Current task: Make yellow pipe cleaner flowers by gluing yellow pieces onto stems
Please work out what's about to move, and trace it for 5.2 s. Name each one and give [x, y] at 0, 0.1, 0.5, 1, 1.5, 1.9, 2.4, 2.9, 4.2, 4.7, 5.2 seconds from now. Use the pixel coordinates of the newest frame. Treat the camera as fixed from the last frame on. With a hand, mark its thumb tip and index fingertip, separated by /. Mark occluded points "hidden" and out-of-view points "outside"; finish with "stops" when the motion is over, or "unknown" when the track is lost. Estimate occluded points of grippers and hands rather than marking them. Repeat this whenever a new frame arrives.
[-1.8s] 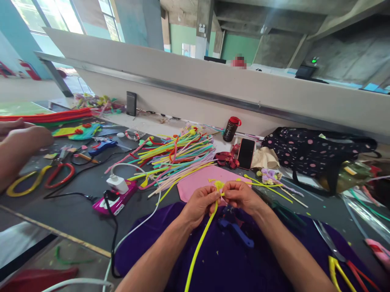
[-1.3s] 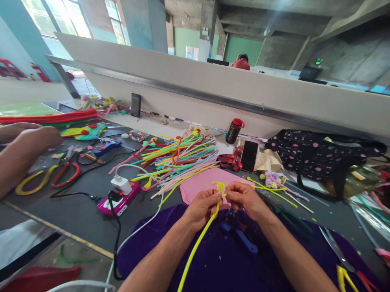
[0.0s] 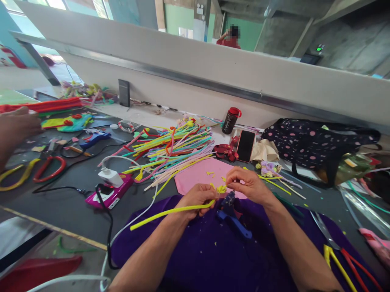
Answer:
yellow pipe cleaner flower stem: [179, 210] [177, 214] [176, 215] [177, 214] [176, 217] [176, 206] [177, 206] [176, 207] [218, 215] [228, 223] [223, 211]
left hand: [221, 195]/[216, 200] [222, 196]/[217, 201] [221, 199]/[216, 203] [222, 198]/[217, 202] [221, 197]/[217, 201] [218, 192]/[215, 196] [218, 195]/[217, 200] [219, 196]/[217, 200] [215, 184]/[210, 186] [213, 185]/[210, 189] [206, 180]/[205, 182]
right hand: [229, 186]/[228, 188] [228, 187]/[227, 189] [226, 190]/[225, 191] [227, 191]/[225, 192] [226, 189]/[224, 192] [234, 179]/[226, 178] [224, 199]/[218, 185] [224, 198]/[218, 189] [220, 185]/[221, 187] [211, 196]/[215, 203] [210, 195]/[213, 206]

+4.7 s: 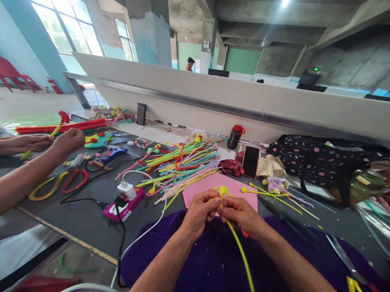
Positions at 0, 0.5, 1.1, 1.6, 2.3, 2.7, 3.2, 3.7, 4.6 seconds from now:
yellow pipe cleaner flower stem: [236, 238] [232, 226] [213, 242] [218, 233] [229, 246] [239, 237] [235, 235] [233, 246] [230, 242]
left hand: [222, 199]/[219, 203] [215, 194]/[214, 196] [214, 192]/[213, 196] [217, 193]/[218, 198] [222, 199]/[224, 200] [223, 202]/[225, 201] [224, 201]/[224, 205] [226, 204]/[225, 208] [222, 200]/[221, 203]
right hand: [220, 210]/[223, 218] [219, 209]/[221, 220] [240, 197]/[238, 199] [228, 205]/[224, 206] [230, 201]/[227, 198] [227, 201]/[226, 201] [227, 203]/[227, 206] [229, 202]/[229, 205] [234, 201]/[231, 207]

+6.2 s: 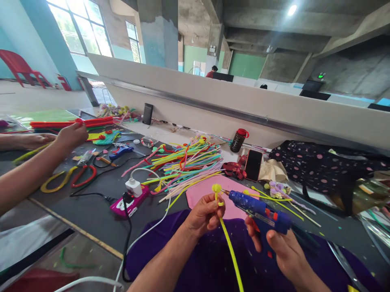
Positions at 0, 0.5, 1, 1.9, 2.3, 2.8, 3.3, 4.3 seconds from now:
yellow pipe cleaner flower stem: [227, 237] [228, 238] [228, 238] [227, 236] [227, 237] [227, 236] [225, 237] [230, 246]
left hand: [219, 203]/[222, 207] [220, 204]/[223, 206] [220, 204]/[223, 207] [220, 203]/[222, 206] [220, 203]/[223, 206] [220, 203]/[222, 206] [218, 201]/[219, 205] [230, 208]/[232, 212]
right hand: [267, 230]/[248, 224] [263, 229]/[246, 229] [261, 227]/[247, 229] [257, 230]/[246, 234] [257, 230]/[246, 234] [258, 232]/[247, 236] [261, 236]/[258, 221] [236, 216]/[232, 211]

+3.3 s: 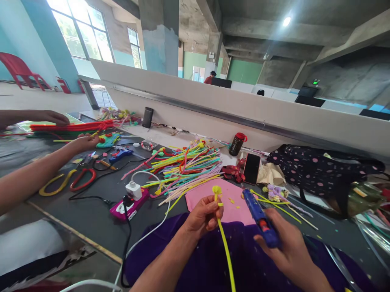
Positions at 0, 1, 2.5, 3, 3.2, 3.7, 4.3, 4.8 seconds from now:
yellow pipe cleaner flower stem: [224, 239] [230, 248] [195, 245] [195, 247] [195, 245] [195, 246] [195, 243] [201, 243]
blue hot glue gun: [260, 219] hidden [241, 227] stops
left hand: [217, 204]/[219, 208] [229, 211]/[232, 215] [232, 218]/[235, 227] [234, 221]/[235, 230] [234, 221]/[235, 229] [233, 221]/[236, 230] [231, 215]/[234, 225] [231, 210]/[233, 219]
right hand: [259, 238]/[256, 223] [236, 218]/[231, 213] [243, 213]/[241, 214] [243, 216]/[240, 217] [243, 217]/[241, 219] [242, 216]/[241, 218] [247, 208]/[240, 205] [253, 201]/[248, 200]

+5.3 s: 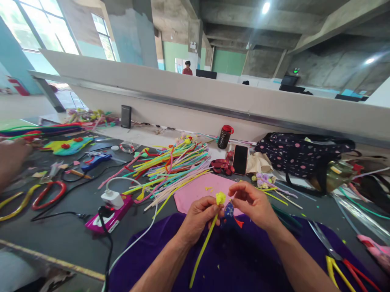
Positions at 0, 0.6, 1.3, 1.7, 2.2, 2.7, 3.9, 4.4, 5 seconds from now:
yellow pipe cleaner flower stem: [207, 239] [208, 239] [206, 239] [205, 238] [207, 239] [200, 236] [227, 237] [207, 244] [212, 247]
left hand: [220, 206]/[222, 209] [224, 209]/[225, 213] [222, 208]/[224, 210] [221, 208]/[222, 210] [220, 208]/[223, 210] [218, 204]/[218, 206] [215, 206]/[214, 208] [209, 201]/[207, 208] [218, 209]/[215, 209]
right hand: [233, 201]/[230, 193] [225, 212]/[222, 196] [226, 211]/[222, 194] [227, 207]/[222, 194] [227, 206]/[220, 196] [232, 200]/[231, 184] [212, 219]/[210, 229] [218, 226]/[214, 232] [234, 207]/[229, 212]

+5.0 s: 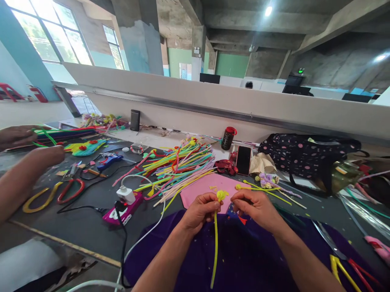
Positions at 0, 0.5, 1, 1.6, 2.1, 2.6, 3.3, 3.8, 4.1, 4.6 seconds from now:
yellow pipe cleaner flower stem: [216, 238] [222, 237] [217, 231] [213, 240] [228, 223] [220, 217] [210, 215] stops
blue hot glue gun: [233, 217] [233, 217] [233, 217] [237, 216] [250, 204] [246, 202] [238, 208] [241, 208] stops
left hand: [221, 204]/[219, 204] [225, 207]/[225, 209] [221, 199]/[220, 201] [214, 193]/[215, 195] [214, 193]/[212, 196] [208, 190]/[208, 193] [213, 192]/[212, 194] [209, 189]/[210, 191] [213, 196]/[212, 199] [212, 196]/[210, 197]
right hand: [236, 202]/[232, 206] [239, 200]/[235, 197] [241, 203]/[238, 205] [241, 225]/[245, 221] [254, 215]/[241, 214] [251, 214]/[236, 216] [241, 222]/[241, 238] [247, 221]/[236, 220] [248, 222]/[237, 224] [250, 221]/[239, 223]

